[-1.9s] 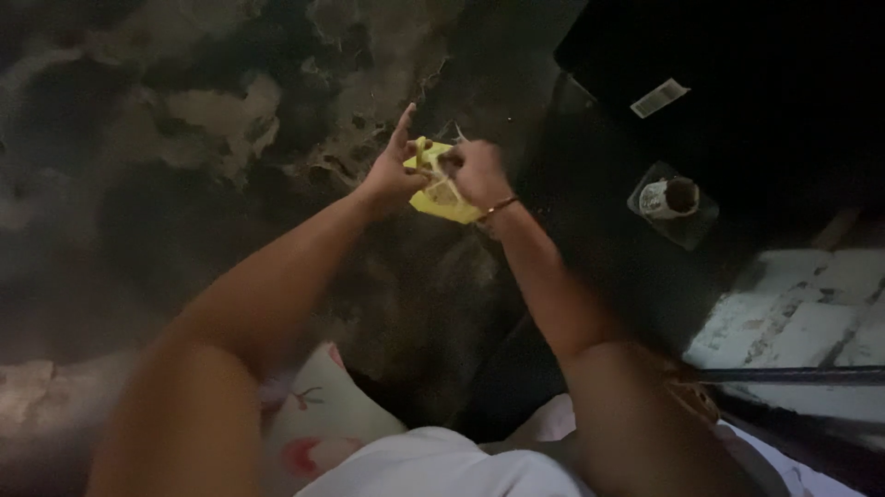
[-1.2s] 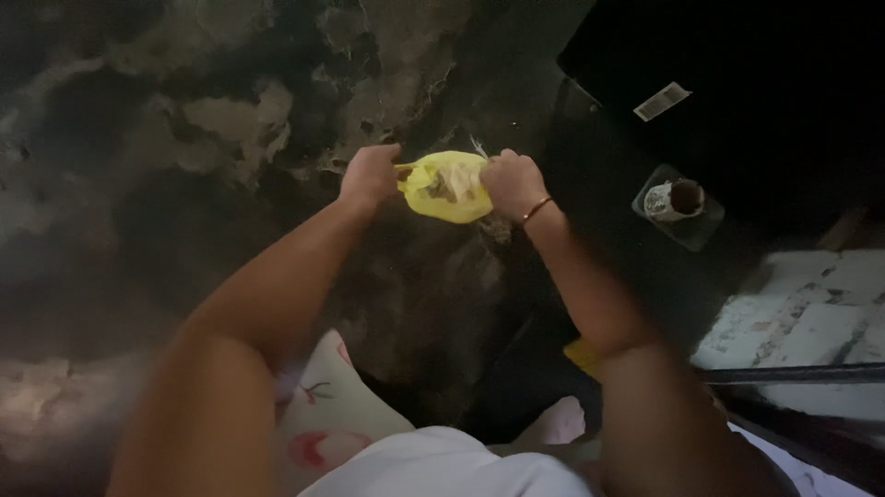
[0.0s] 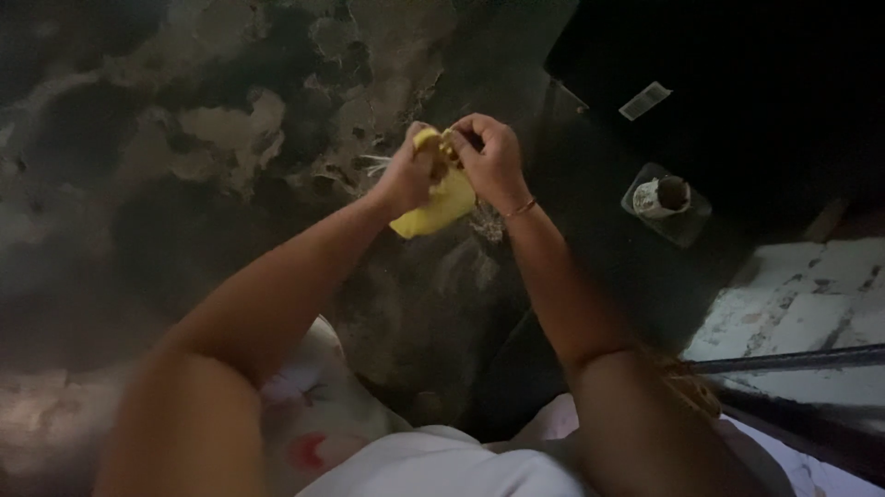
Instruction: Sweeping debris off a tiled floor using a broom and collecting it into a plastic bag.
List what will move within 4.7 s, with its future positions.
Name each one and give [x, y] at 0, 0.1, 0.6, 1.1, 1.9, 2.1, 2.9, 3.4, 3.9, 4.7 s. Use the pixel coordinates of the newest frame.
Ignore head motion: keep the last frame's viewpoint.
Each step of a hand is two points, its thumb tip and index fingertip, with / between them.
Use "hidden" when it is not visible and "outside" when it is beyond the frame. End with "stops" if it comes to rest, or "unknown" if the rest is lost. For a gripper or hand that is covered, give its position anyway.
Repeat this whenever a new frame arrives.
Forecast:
yellow plastic bag: [436, 200] [430, 202] [435, 193] [460, 173] [452, 180] [459, 181] [445, 186] [465, 147] [678, 164] [718, 227]
left hand: [435, 149]/[440, 146] [434, 148]/[437, 145] [435, 169]/[450, 150] [442, 155]/[432, 149] [457, 132]/[462, 142] [464, 145]/[462, 140] [447, 152]/[449, 149] [443, 131]/[431, 130] [445, 151]/[442, 119] [466, 167]/[470, 140]
right hand: [453, 131]/[453, 135] [458, 147]/[458, 152] [440, 144]/[425, 142] [477, 134]/[486, 137] [468, 125]/[478, 118] [465, 127]/[464, 123] [458, 139]/[442, 127] [505, 125]/[501, 120] [773, 151]/[789, 144] [700, 177]/[725, 165]

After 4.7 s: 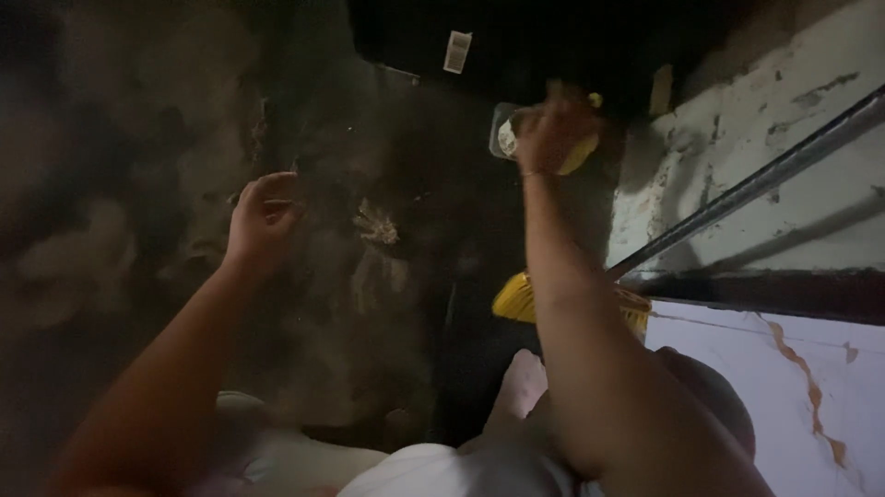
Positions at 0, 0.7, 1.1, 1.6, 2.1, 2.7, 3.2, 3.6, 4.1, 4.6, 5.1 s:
yellow plastic bag: [579, 145] [616, 149] stops
yellow broom head: [532, 300] [532, 300] [532, 300] [532, 300] outside outside outside outside outside outside outside
left hand: [298, 206]/[291, 178] [369, 176]/[367, 152] outside unknown
right hand: [534, 111]/[548, 91] [367, 44]/[370, 80] outside unknown

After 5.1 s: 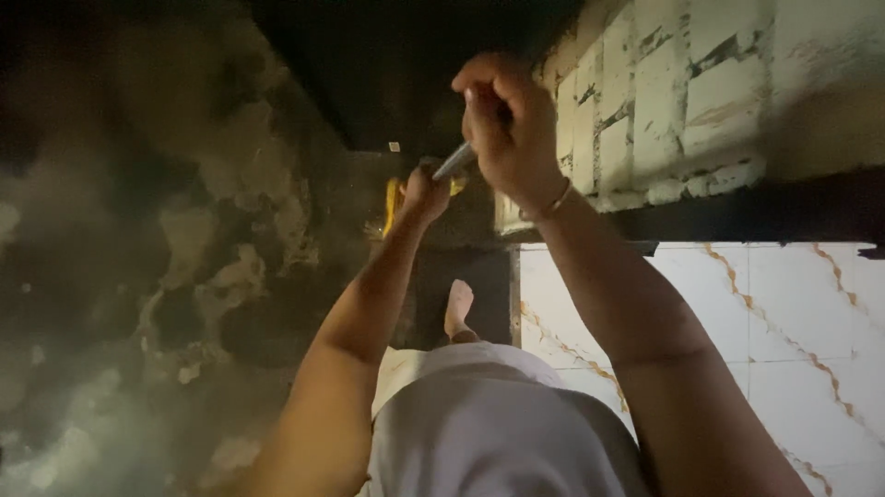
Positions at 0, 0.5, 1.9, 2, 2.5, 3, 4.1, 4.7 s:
yellow broom head: [391, 207] hidden [313, 214] [329, 217] [277, 207] [234, 294] [336, 378] [372, 288]
long metal handle: [454, 163] [469, 160] [397, 201] [406, 199] [363, 221] [333, 258] [383, 319] [390, 269]
left hand: [459, 167]/[457, 166] [482, 168]/[470, 157] [404, 192]/[411, 180] [427, 191]/[408, 162] [383, 217]/[373, 206] [372, 254]/[360, 238] [401, 313]/[397, 308] [417, 243]/[417, 230]
right hand: [473, 87]/[461, 90] [468, 87]/[452, 91] [433, 186]/[421, 195] [442, 179]/[440, 186] [404, 231]/[403, 228] [421, 224]/[415, 222] [396, 303]/[392, 309] [372, 313]/[362, 317]

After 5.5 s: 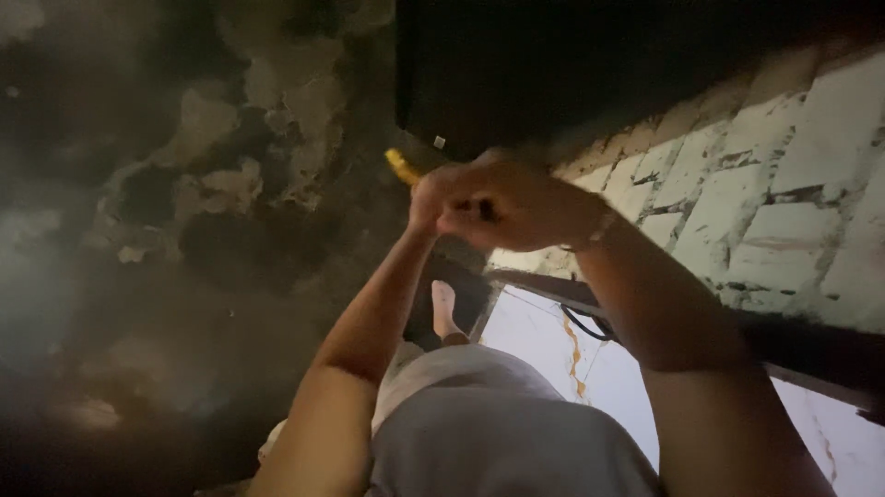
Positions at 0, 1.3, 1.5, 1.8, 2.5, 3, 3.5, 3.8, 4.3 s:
yellow broom head: [404, 168] [449, 190] [406, 205] [447, 157] [317, 285] [231, 397] [309, 267] [247, 307] [288, 265]
long metal handle: [463, 206] [527, 181] [524, 178] [492, 181] [416, 225] [331, 279] [368, 239] [354, 263] [364, 233]
left hand: [461, 190]/[456, 176] [524, 190]/[524, 180] [514, 188]/[523, 158] [515, 183]/[516, 165] [433, 223]/[426, 208] [350, 269]/[344, 271] [396, 214]/[401, 203] [389, 246]/[378, 221] [397, 226]/[393, 207]
right hand: [447, 228]/[431, 219] [561, 154]/[548, 147] [614, 118]/[594, 124] [506, 194]/[495, 192] [437, 210]/[429, 215] [358, 268]/[359, 271] [347, 286]/[338, 294] [356, 310]/[346, 322] [354, 270]/[337, 288]

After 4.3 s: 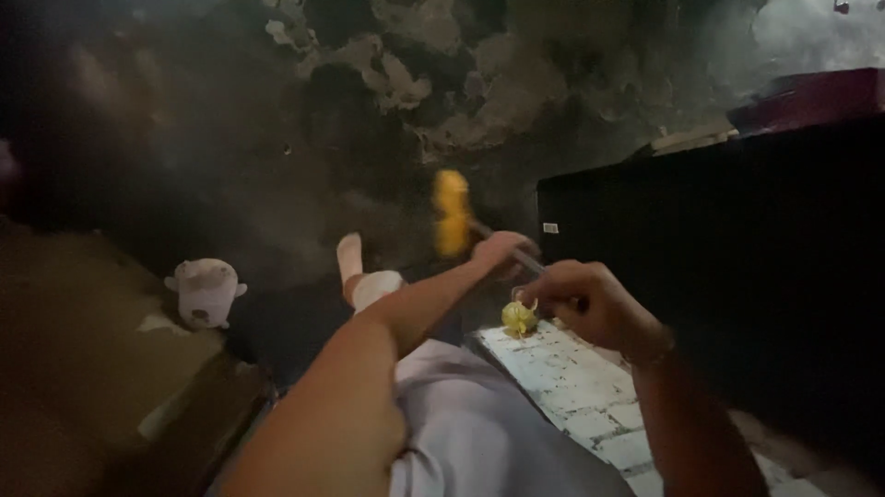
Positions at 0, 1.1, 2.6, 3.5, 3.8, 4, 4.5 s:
yellow broom head: [451, 213] outside outside outside outside outside outside
long metal handle: [526, 260] outside outside outside outside outside outside
left hand: [518, 265]/[532, 252] outside outside outside outside outside outside
right hand: [545, 302]/[523, 300] outside outside outside outside outside outside

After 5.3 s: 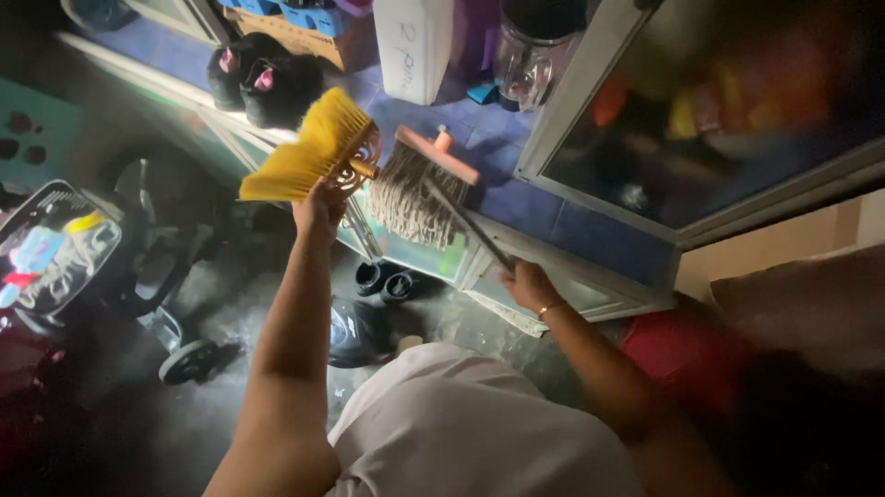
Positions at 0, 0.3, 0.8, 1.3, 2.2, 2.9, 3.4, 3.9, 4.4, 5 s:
yellow broom head: [318, 155] [338, 131] [341, 125] [341, 125] [341, 125] hidden hidden hidden hidden hidden
long metal handle: [491, 246] [500, 225] [502, 222] [517, 215] [366, 365] outside outside outside outside outside
string mop head with orange holder: [422, 189] [422, 189] [432, 186] [424, 200] [291, 385] outside outside outside outside outside
left hand: [326, 175]/[325, 168] [341, 150]/[337, 142] [408, 141]/[421, 120] [414, 176]/[410, 164] [292, 403]/[275, 384] outside outside outside outside outside
right hand: [500, 274]/[507, 265] [500, 254]/[509, 250] [503, 248]/[522, 251] [520, 249]/[534, 241] [406, 379]/[385, 351] outside outside outside outside outside

